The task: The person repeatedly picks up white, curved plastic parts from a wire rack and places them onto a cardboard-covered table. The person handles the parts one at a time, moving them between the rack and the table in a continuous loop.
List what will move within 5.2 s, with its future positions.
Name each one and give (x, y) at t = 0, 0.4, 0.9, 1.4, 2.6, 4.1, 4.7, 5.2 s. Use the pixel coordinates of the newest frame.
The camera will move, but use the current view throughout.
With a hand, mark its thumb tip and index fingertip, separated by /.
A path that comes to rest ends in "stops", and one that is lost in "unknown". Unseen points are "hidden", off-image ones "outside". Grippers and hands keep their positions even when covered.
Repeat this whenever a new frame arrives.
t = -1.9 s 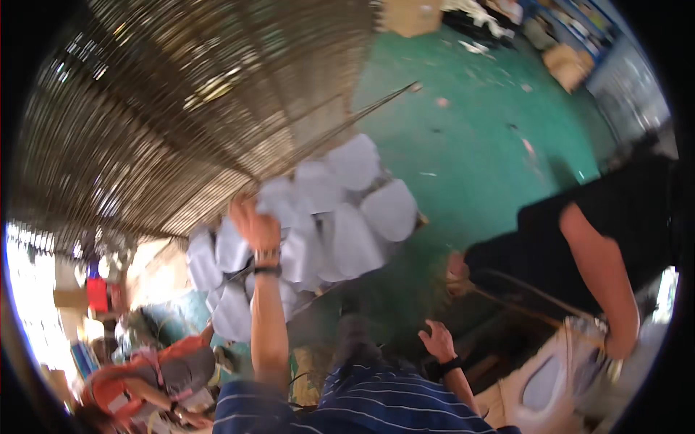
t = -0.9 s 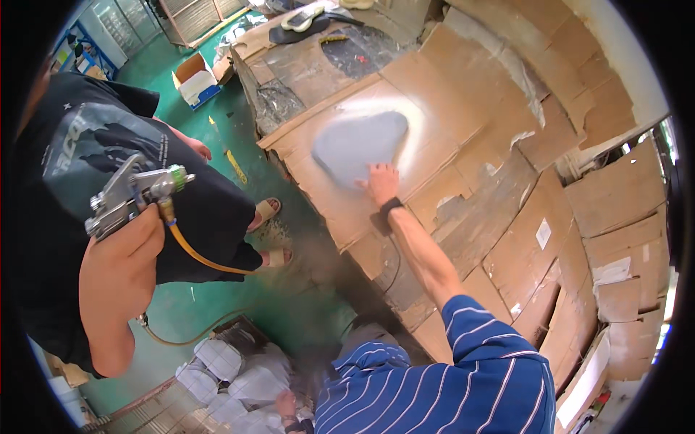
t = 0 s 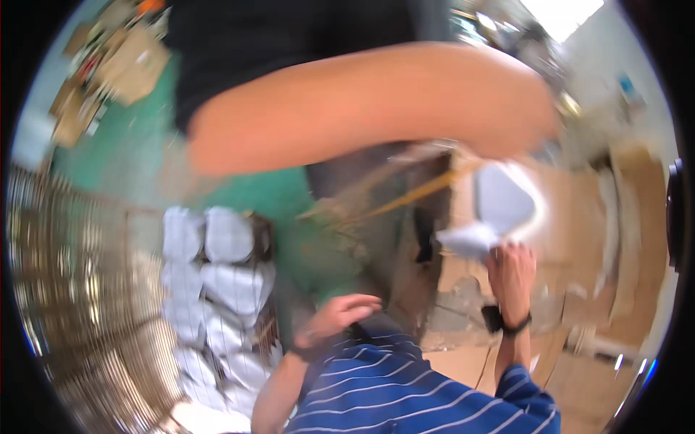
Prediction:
white saddle-shaped piece: (470, 240) (231, 305) (155, 228) (179, 235) stops
white saddle-shaped piece: (503, 197) (503, 197) (503, 197) (503, 197) (503, 197) (257, 316) (144, 284) (179, 275)
left hand: (365, 311)/(373, 300) (264, 313)/(261, 303) (166, 237)/(163, 232) (200, 261)/(195, 260) (272, 321)/(272, 319) (274, 324)/(273, 312) (163, 289)/(160, 290) (215, 287)/(215, 290)
right hand: (490, 259)/(494, 253) (284, 313)/(285, 288) (291, 280)/(301, 260) (327, 307)/(330, 291) (453, 254)/(459, 259) (296, 330)/(294, 311) (283, 292)/(286, 271) (322, 311)/(325, 295)

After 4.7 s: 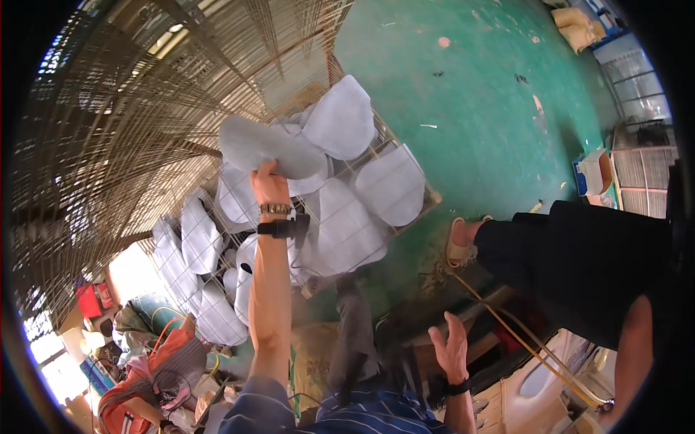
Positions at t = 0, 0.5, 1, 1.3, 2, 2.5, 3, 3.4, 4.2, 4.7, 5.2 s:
white saddle-shaped piece: (269, 149) (290, 157) stops
white saddle-shaped piece: (536, 379) (536, 379) (536, 379) (536, 379) (537, 377) (566, 406) (420, 370) (240, 231) (235, 193) (244, 196) (244, 196)
left hand: (271, 166)/(266, 162) (306, 199)/(301, 201) (345, 280)/(348, 275) (360, 308)/(361, 312) (360, 326)/(354, 307) (453, 370)/(449, 359) (403, 362)/(405, 341) (253, 232)/(237, 214) (255, 221)/(235, 234) (342, 254)/(338, 247) (403, 304)/(396, 296)
right hand: (432, 331)/(448, 314) (422, 356)/(433, 343) (445, 380)/(452, 371) (475, 386)/(472, 388) (519, 376)/(519, 378) (549, 417)/(551, 417) (436, 386)/(444, 373) (412, 326)/(430, 301) (423, 355)/(432, 339) (447, 379)/(455, 368) (493, 385)/(489, 388)

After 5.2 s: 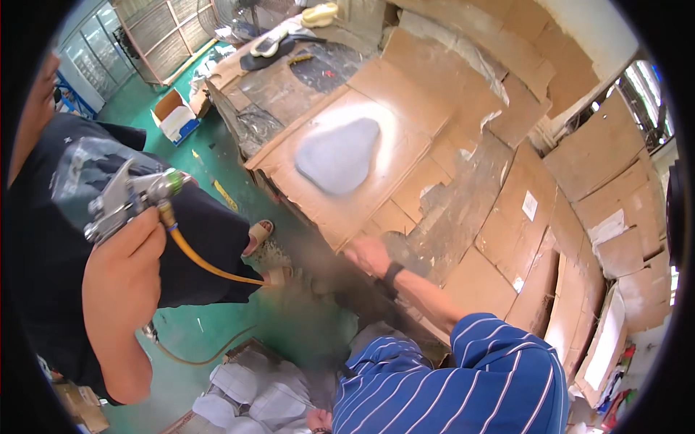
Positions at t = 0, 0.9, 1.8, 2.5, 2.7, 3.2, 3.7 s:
white saddle-shaped piece: (338, 157) (306, 118) (263, 424) (233, 389) stops
left hand: (295, 380)/(296, 377) (307, 407)/(300, 405) (268, 420)/(264, 418) (253, 389)/(252, 389) (266, 382)/(268, 382) (315, 401)/(317, 401) (298, 401)/(302, 400)
right hand: (347, 254)/(357, 250) (346, 123)/(345, 119) (262, 395)/(255, 381) (313, 366)/(304, 352) (332, 357)/(323, 344) (341, 332)/(337, 319) (335, 259)/(343, 253)

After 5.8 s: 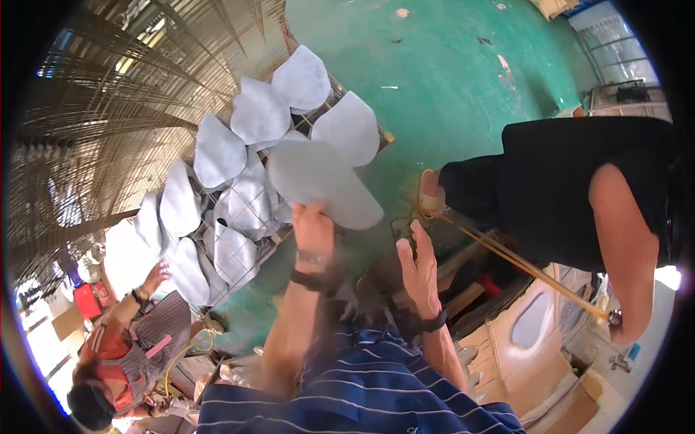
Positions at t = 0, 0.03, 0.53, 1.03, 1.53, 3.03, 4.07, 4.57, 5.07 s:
white saddle-shaped piece: (321, 182) (314, 173) (307, 169) stops
white saddle-shaped piece: (531, 320) (531, 320) (531, 320) (531, 320) (531, 320) (561, 351) (258, 190) (253, 198) (253, 198)
left hand: (319, 205)/(311, 189) (313, 197)/(303, 182) (328, 209)/(324, 209) (324, 229)/(314, 224) (328, 238)/(326, 236) (405, 285)/(409, 275) (262, 222)/(262, 220) (272, 231)/(255, 239) (306, 233)/(308, 232)
right hand: (398, 244)/(418, 224) (398, 244)/(417, 225) (401, 286)/(414, 271) (424, 313)/(431, 301) (445, 329)/(451, 322) (543, 361)/(545, 360) (380, 256)/(390, 240) (367, 272)/(375, 257) (425, 310)/(432, 306)

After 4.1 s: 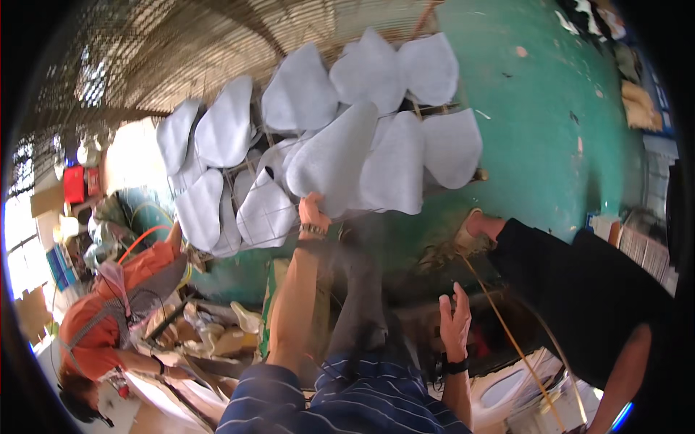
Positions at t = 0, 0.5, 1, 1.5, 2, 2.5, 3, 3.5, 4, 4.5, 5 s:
white saddle-shaped piece: (503, 388) (503, 388) (503, 388) (503, 388) (500, 389) (522, 412) (489, 376) (493, 307) (514, 151) (440, 52) (431, 58)
left hand: (321, 197)/(321, 194) (316, 204)/(292, 204) (358, 226)/(358, 224) (397, 263)/(399, 246) (376, 276)/(376, 257) (400, 281)/(400, 267) (433, 306)/(439, 293) (466, 269)/(451, 269) (512, 141)/(499, 113) (416, 63)/(403, 50) (404, 73)/(391, 54)
right hand: (445, 298)/(457, 285) (422, 307)/(434, 294) (446, 356)/(451, 353) (461, 375)/(457, 377) (486, 381)/(486, 385) (512, 429)/(510, 427) (489, 408)/(494, 401) (503, 343)/(515, 335) (541, 221)/(554, 214) (437, 307)/(456, 298) (424, 323)/(441, 314)

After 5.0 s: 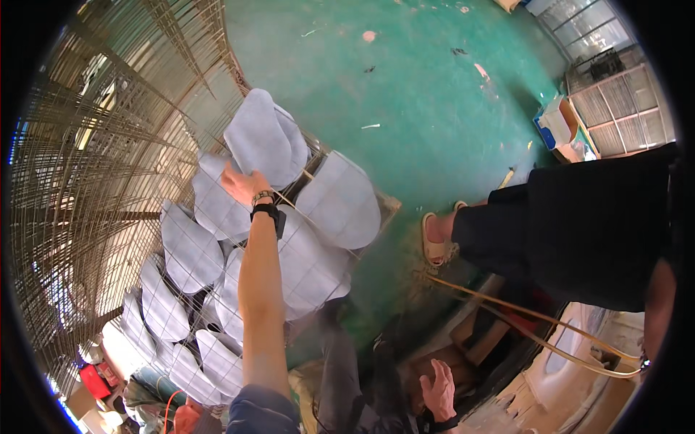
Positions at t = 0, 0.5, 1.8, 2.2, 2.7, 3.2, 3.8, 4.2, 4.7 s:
white saddle-shaped piece: (557, 349) (557, 349) (591, 357) (553, 404) (323, 355) (203, 189) (230, 189) (230, 189) hidden
left hand: (255, 169)/(230, 162) (250, 180)/(232, 177) (391, 395)/(382, 384) (501, 424)/(497, 412) (314, 363)/(303, 336) (201, 202)/(200, 200) (280, 266)/(274, 267) (337, 318)/(333, 311) (350, 338)/(347, 332)
right hand: (422, 380)/(433, 363) (413, 384)/(422, 369) (576, 376)/(575, 374) (549, 412)/(553, 408) (455, 390)/(478, 351) (431, 373)/(446, 351) (433, 386)/(441, 365) (467, 396)/(474, 386) (466, 400)/(469, 399)

